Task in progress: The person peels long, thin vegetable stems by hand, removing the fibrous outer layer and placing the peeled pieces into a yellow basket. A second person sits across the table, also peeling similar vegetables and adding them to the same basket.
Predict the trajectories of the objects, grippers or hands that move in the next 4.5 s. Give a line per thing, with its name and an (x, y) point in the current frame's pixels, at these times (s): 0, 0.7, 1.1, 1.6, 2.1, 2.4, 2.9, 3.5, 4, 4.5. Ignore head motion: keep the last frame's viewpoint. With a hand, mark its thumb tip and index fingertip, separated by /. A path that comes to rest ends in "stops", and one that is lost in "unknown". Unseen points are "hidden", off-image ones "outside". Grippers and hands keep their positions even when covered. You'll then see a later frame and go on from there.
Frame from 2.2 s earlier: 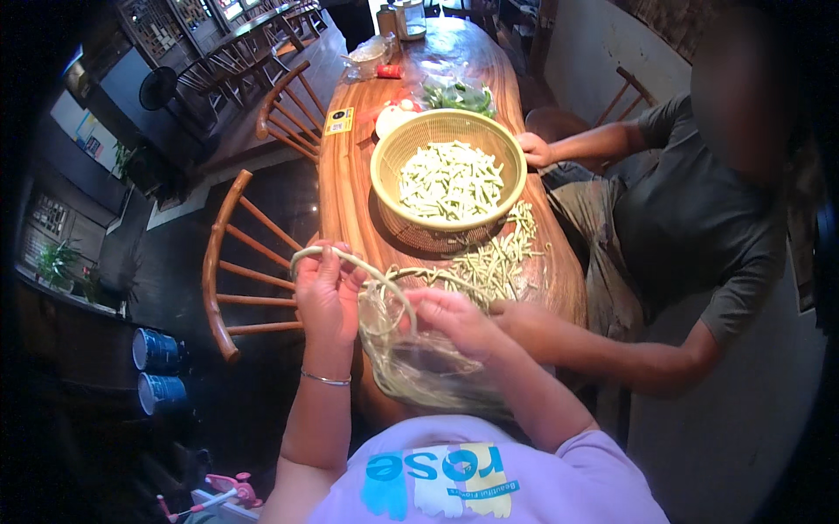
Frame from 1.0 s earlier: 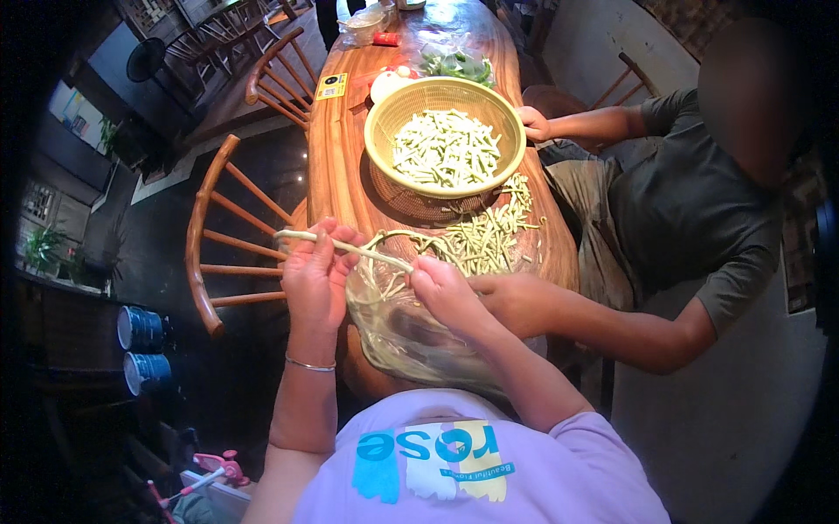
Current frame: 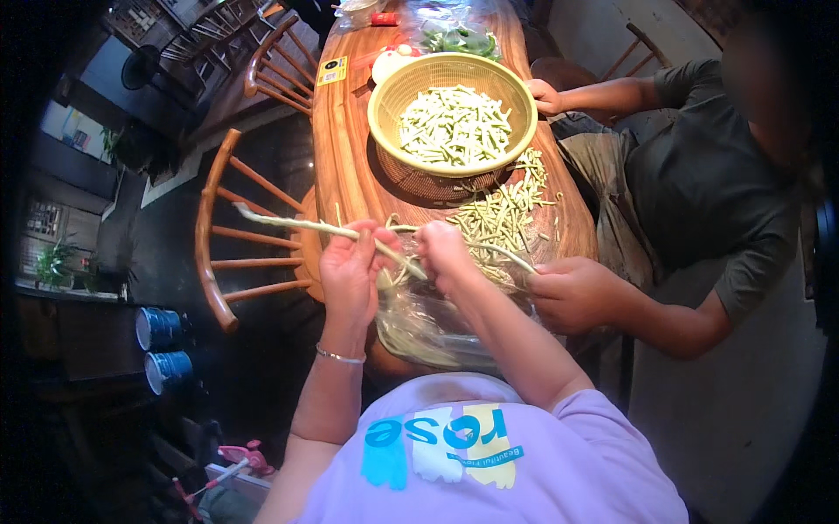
long green bean: (338, 231) (347, 226) (344, 227) (375, 226) (385, 240) (401, 239) (403, 245) hidden hidden hidden
clear plastic bag: (446, 321) (446, 321) (446, 321) (446, 321) (446, 321) (446, 321) (446, 321) (446, 321) (461, 308) (463, 312)
left hand: (365, 231)/(370, 221) (371, 234)/(378, 236) (354, 235)/(361, 230) (395, 237)/(399, 234) (386, 231)/(391, 229) (370, 222)/(378, 223) (395, 240)/(400, 242) (435, 231)/(431, 223) (439, 357)/(443, 347) (452, 324)/(455, 319)
right hand: (426, 235)/(420, 241) (439, 236)/(436, 241) (411, 277)/(409, 287) (419, 260)/(414, 269) (423, 246)/(419, 253) (419, 248)/(416, 256) (408, 256)/(408, 266) (492, 160)/(497, 154) (496, 294)/(504, 280) (474, 279)/(472, 271)

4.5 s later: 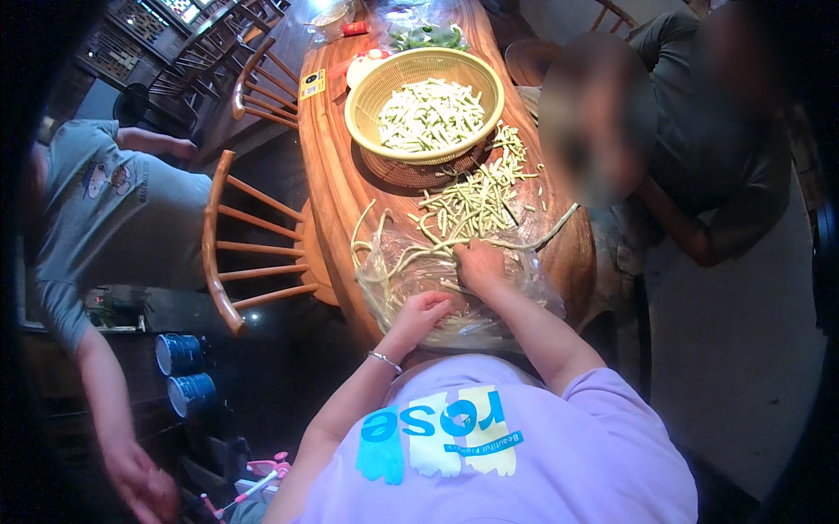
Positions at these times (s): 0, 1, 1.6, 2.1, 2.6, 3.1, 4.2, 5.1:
pair of long green beans: hidden (417, 244) (412, 244) (349, 246) (336, 258) (331, 239) (316, 238) (354, 236)
left hand: (447, 304)/(451, 300) (449, 250)/(463, 257) (446, 257)/(453, 237) (364, 244)/(376, 233) (357, 251)/(359, 245) (300, 224)/(312, 220) (308, 227)/(318, 222) (381, 236)/(383, 235)
right hand: (465, 259)/(463, 252) (456, 258)/(446, 232) (443, 267)/(448, 244) (470, 291)/(462, 281) (462, 286)/(460, 291) (449, 261)/(425, 283) (440, 296)/(441, 310) (424, 271)/(413, 282)

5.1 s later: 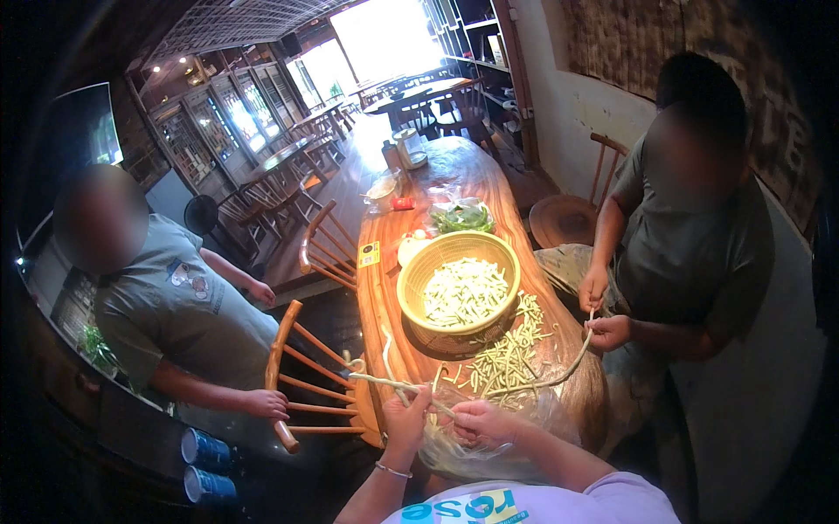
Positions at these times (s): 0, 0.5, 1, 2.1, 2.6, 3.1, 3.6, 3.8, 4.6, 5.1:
pair of long green beans: (404, 388) (406, 420) (401, 395) (398, 408) (420, 395) (410, 393) (405, 393) (408, 397) (380, 399) (370, 405)
left hand: (424, 389)/(425, 389) (430, 407)/(431, 405) (405, 393)/(407, 389) (419, 412)/(419, 407) (437, 409)/(440, 415) (413, 390)/(427, 390) (418, 394)/(422, 387) (415, 393)/(420, 393) (410, 396)/(407, 390) (417, 410)/(418, 409)
right hand: (455, 415)/(446, 424) (472, 395)/(468, 403) (444, 426)/(440, 435) (439, 425)/(439, 430) (454, 412)/(448, 421) (441, 415)/(443, 417) (445, 398)/(443, 406) (446, 392)/(443, 400) (450, 376)/(447, 396) (427, 412)/(426, 415)

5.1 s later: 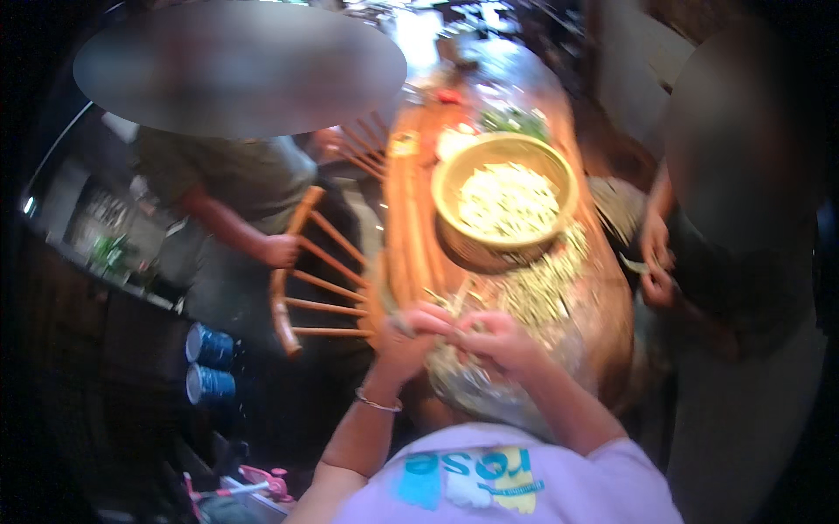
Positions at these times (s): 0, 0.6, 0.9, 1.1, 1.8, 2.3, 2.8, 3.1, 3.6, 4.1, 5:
pair of long green beans: (396, 318) (437, 335) (477, 296) (498, 286) (408, 314) (404, 304) (422, 306) (427, 316) (418, 322) (404, 306) (444, 336)
left hand: (451, 332)/(454, 332) (455, 323)/(460, 318) (502, 308)/(501, 296) (517, 290)/(509, 274) (355, 277)/(372, 261) (393, 294)/(410, 276) (387, 275)/(408, 259) (376, 272)/(395, 256) (373, 291)/(394, 276) (382, 282)/(403, 279) (404, 289)/(419, 290)
right hand: (464, 338)/(460, 341) (494, 284)/(493, 284) (543, 212)/(543, 190) (550, 285)/(544, 280) (490, 371)/(480, 375) (511, 310)/(511, 317) (465, 332)/(464, 331) (514, 320)/(512, 314) (508, 313)/(505, 318) (482, 330)/(476, 340) (502, 322)/(495, 321)

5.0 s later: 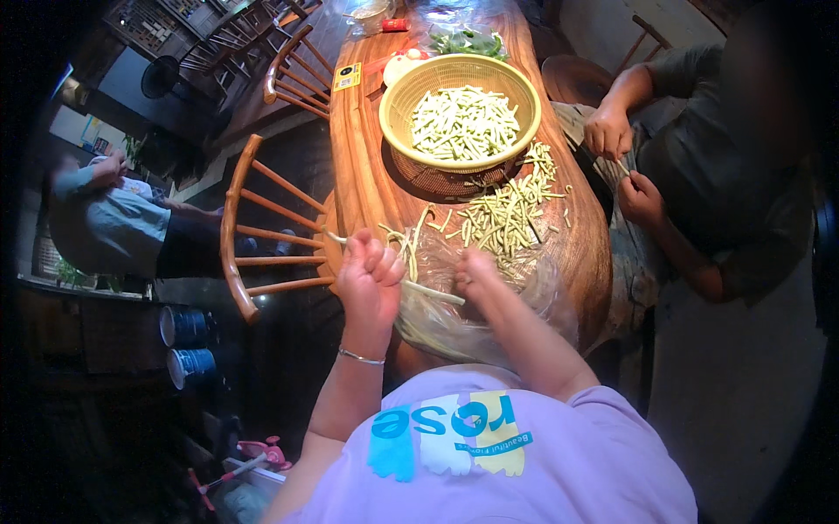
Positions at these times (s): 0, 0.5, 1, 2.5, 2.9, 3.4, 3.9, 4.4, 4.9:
pair of long green beans: (397, 280) (394, 272) (405, 276) (459, 252) (456, 255) hidden hidden hidden hidden
clear plastic bag: (482, 304) (482, 304) (482, 304) (482, 304) (482, 304) (482, 304) (472, 292) (461, 302) (478, 297)
left hand: (346, 234)/(361, 232) (351, 230)/(370, 220) (383, 237)/(400, 227) (446, 268)/(456, 253) (454, 259)/(463, 266) (471, 214)/(473, 223) (460, 302)/(465, 294) (437, 333)/(433, 333) (415, 309)/(405, 303)
right hand: (463, 256)/(456, 256) (429, 282)/(424, 290) (421, 273)/(417, 288) (464, 248)/(459, 243) (466, 247)/(468, 251) (486, 250)/(490, 253) (483, 298)/(485, 290) (476, 294)/(475, 291) (443, 328)/(446, 328)

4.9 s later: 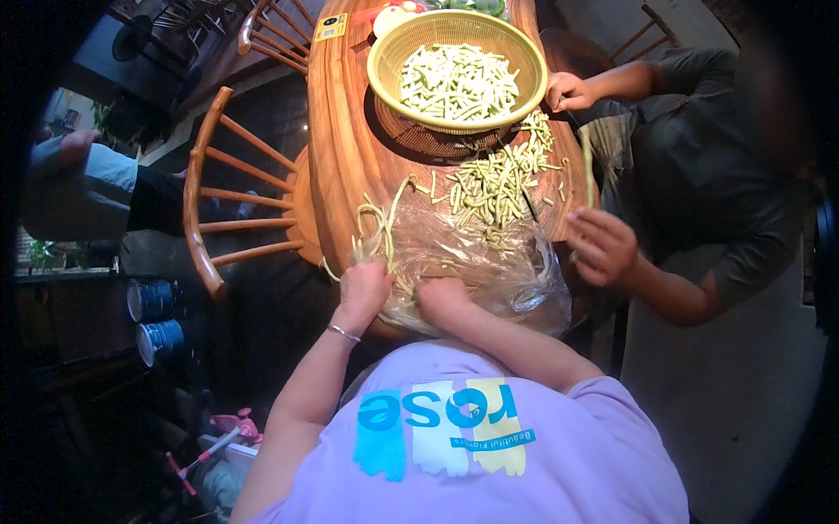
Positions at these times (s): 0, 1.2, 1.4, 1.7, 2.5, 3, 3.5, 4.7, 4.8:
bunch of long green beans: hidden (379, 211) (372, 229) (359, 225) (343, 227) (338, 212) (323, 226) (361, 198) (361, 198)
left hand: (395, 279)/(383, 272) (358, 194)/(371, 195) (328, 187)/(343, 188) (306, 182)/(326, 182) (303, 179)/(319, 164) (305, 174)/(303, 169) (282, 175)/(291, 172) (359, 185)/(350, 182) (373, 190)/(363, 186)
right hand: (425, 301)/(428, 300) (465, 248)/(455, 250) (454, 290)/(439, 285) (442, 284)/(433, 271) (422, 296)/(413, 297) (441, 274)/(433, 277) (508, 197)/(508, 191) (430, 240)/(416, 245) (426, 241)/(416, 247)

